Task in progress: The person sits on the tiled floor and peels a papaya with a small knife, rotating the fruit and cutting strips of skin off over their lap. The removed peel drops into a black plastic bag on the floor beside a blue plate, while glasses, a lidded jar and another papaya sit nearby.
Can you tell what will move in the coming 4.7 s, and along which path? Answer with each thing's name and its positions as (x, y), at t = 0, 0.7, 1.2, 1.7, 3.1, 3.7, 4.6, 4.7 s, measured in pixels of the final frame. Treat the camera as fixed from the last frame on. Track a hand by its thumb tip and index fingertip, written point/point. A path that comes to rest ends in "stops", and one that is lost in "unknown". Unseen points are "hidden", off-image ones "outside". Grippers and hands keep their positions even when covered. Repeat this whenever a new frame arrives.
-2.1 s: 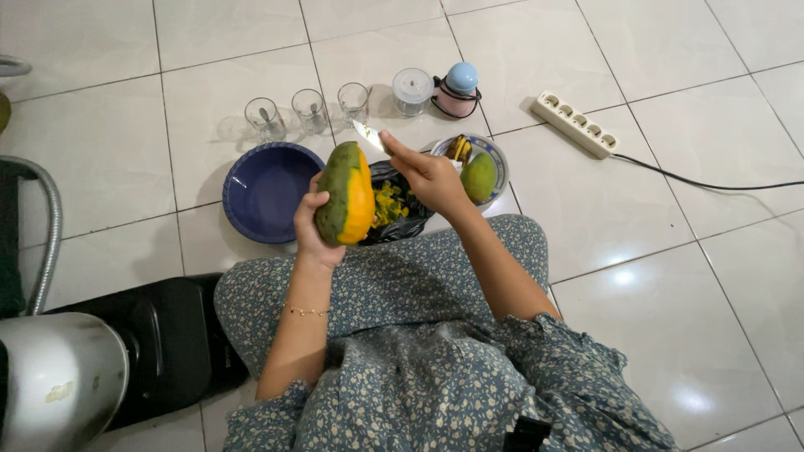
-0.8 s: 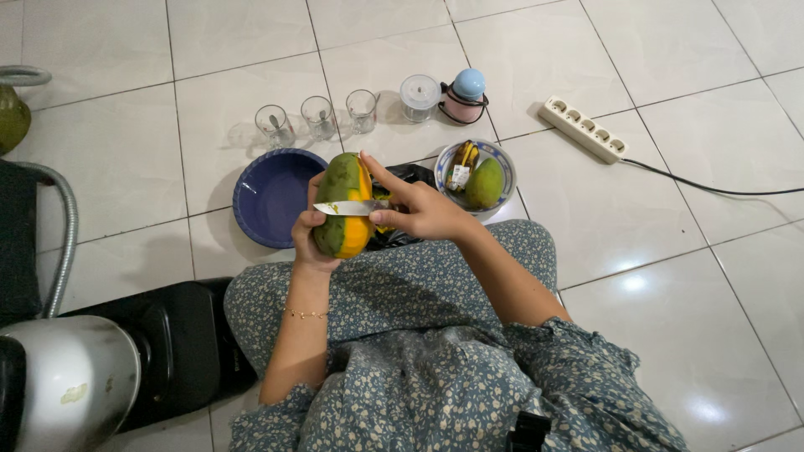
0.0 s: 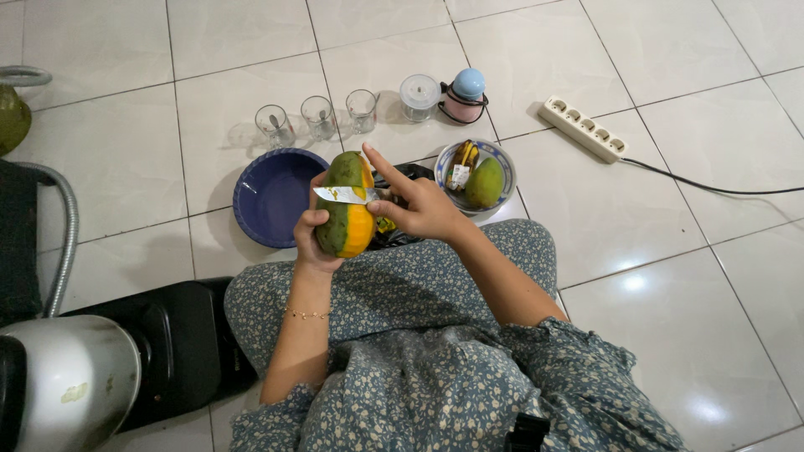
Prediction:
small knife: (357, 195) (361, 192) (366, 191) (359, 187) (379, 153) (353, 197) stops
right hand: (371, 210)/(371, 143) (376, 207)/(368, 154) (380, 208)/(370, 158) (382, 201)/(367, 165) (386, 169)/(390, 126) (366, 211)/(360, 146) stops

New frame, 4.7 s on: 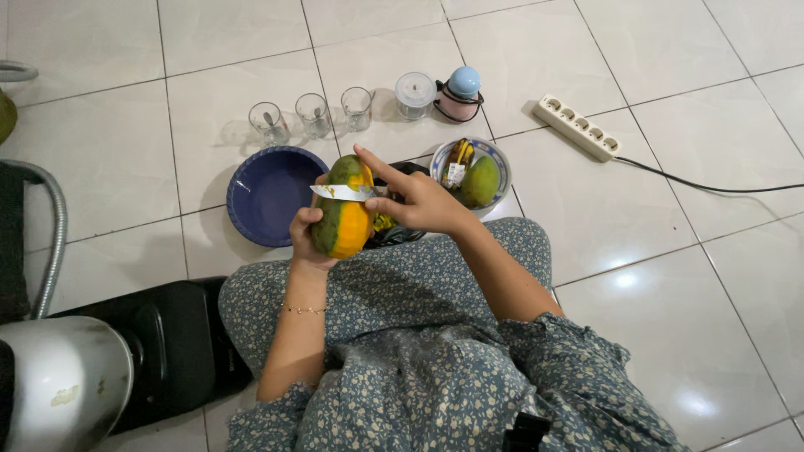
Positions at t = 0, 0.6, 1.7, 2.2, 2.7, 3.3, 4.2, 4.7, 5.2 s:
partly peeled green and orange papaya: (343, 207) (346, 208) (351, 211) (351, 216) (348, 216) (352, 211) (335, 193) stops
small knife: (354, 193) (352, 182) (349, 176) (352, 176) (360, 177) (361, 162) (393, 148) (382, 156) (360, 191)
left hand: (314, 212)/(339, 174) (318, 211)/(344, 170) (329, 217)/(343, 179) (330, 223)/(343, 180) (323, 219)/(345, 179) (330, 212)/(349, 174) (300, 193)/(349, 178) stops
right hand: (369, 208)/(360, 144) (365, 196)/(356, 147) (365, 190)/(364, 158) (368, 189)/(359, 162) (376, 192)/(363, 149) (378, 179)/(364, 156) (412, 173)/(383, 146) (391, 173)/(381, 140) (371, 198)/(367, 148)

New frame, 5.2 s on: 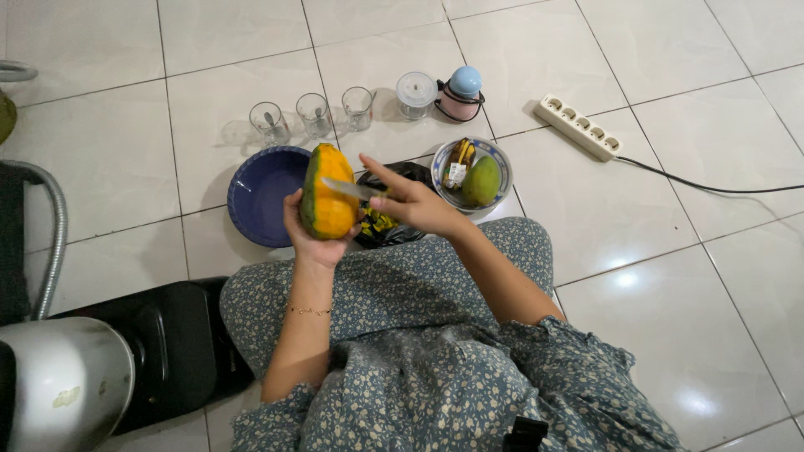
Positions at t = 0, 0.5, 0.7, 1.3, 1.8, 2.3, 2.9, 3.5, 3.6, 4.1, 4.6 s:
partly peeled green and orange papaya: (329, 192) (333, 190) (335, 193) (335, 191) (337, 193) (339, 197) (342, 199) (344, 201) (344, 202) (333, 193) (330, 193)
small knife: (359, 191) (350, 201) (351, 195) (347, 202) (347, 195) (349, 191) (353, 179) (352, 169) (347, 162) (381, 135) (395, 151)
left hand: (295, 190)/(335, 176) (300, 193)/(336, 177) (304, 193)/(341, 180) (298, 192)/(332, 179) (303, 194)/(341, 182) (305, 197)/(344, 182) (309, 199)/(348, 185) (311, 201)/(353, 188) (311, 200)/(353, 187) (299, 193)/(344, 178) (293, 192)/(346, 178)
right hand: (371, 198)/(367, 148) (363, 213)/(355, 157) (362, 206)/(356, 151) (361, 212)/(352, 156) (361, 206)/(353, 152) (362, 200)/(356, 151) (366, 192)/(363, 142) (367, 182)/(356, 140) (369, 179)/(351, 150) (401, 161)/(392, 137) (402, 169)/(384, 150)

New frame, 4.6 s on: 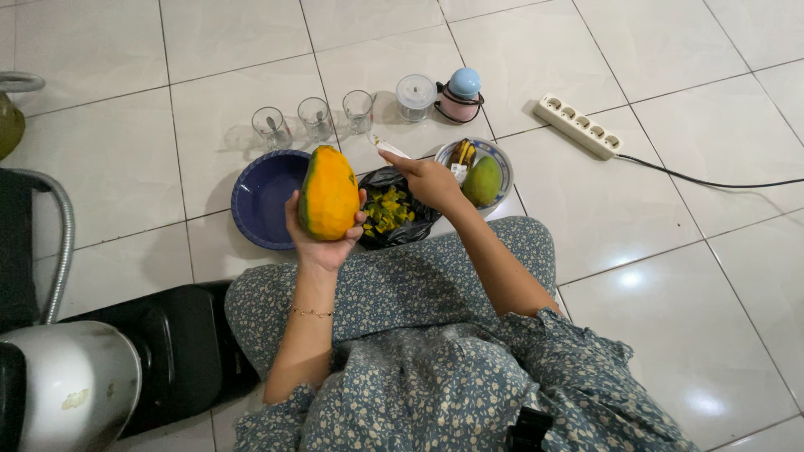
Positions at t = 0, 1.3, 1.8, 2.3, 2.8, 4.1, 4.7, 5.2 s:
small knife: (392, 151) (345, 213) (344, 200) (346, 201) (349, 192) (382, 163) (365, 179) (358, 204)
left hand: (291, 193)/(344, 178) (293, 191)/(330, 176) (292, 191)/(330, 175) (292, 192)/(335, 175) (292, 193)/(335, 178) (290, 192)/(344, 176) (292, 190)/(331, 175) (312, 186)/(315, 163)
right hand: (400, 169)/(381, 151) (357, 223)/(347, 163) (357, 213)/(352, 155) (360, 212)/(353, 154) (361, 204)/(355, 151) (401, 188)/(366, 166) (380, 196)/(377, 152) (373, 216)/(356, 166)

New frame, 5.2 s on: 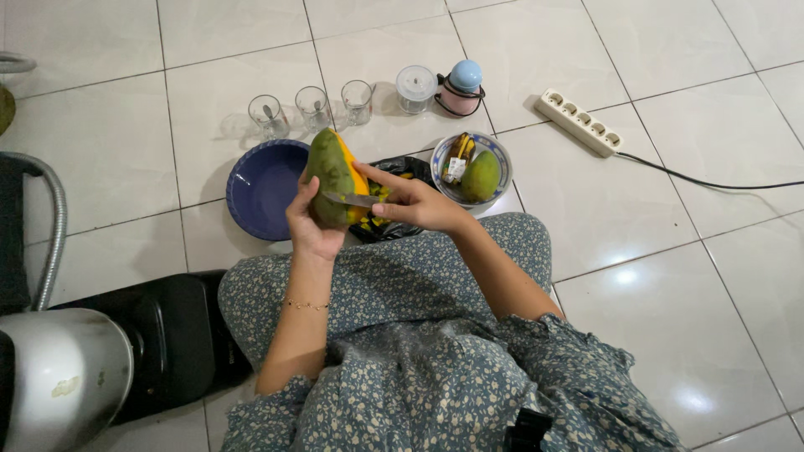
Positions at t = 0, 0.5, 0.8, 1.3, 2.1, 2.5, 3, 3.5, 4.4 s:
small knife: (359, 201) (354, 215) (352, 215) (347, 213) (347, 209) (353, 201) (357, 198) (343, 196) (385, 150)
left hand: (313, 182)/(316, 158) (318, 179)/(326, 163) (317, 180)/(327, 163) (314, 179)/(331, 170) (322, 182)/(332, 163) (313, 180)/(326, 166) (315, 180)/(327, 165) (315, 181)/(334, 174) (301, 181)/(330, 173)
right hand: (374, 213)/(358, 162) (369, 226)/(352, 167) (365, 226)/(352, 168) (363, 223)/(352, 163) (362, 220)/(354, 158) (365, 213)/(360, 153) (369, 211)/(362, 152) (362, 208)/(343, 183) (396, 171)/(376, 150)

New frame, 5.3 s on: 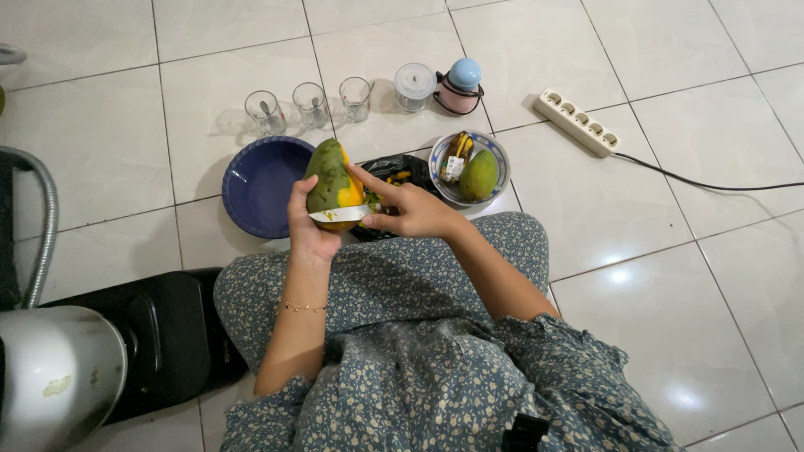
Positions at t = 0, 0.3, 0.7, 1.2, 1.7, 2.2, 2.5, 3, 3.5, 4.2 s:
right hand: (368, 226)/(352, 163) (365, 223)/(351, 160) (364, 218)/(353, 153) (363, 225)/(349, 161) (359, 225)/(347, 159) (362, 220)/(352, 156) stops

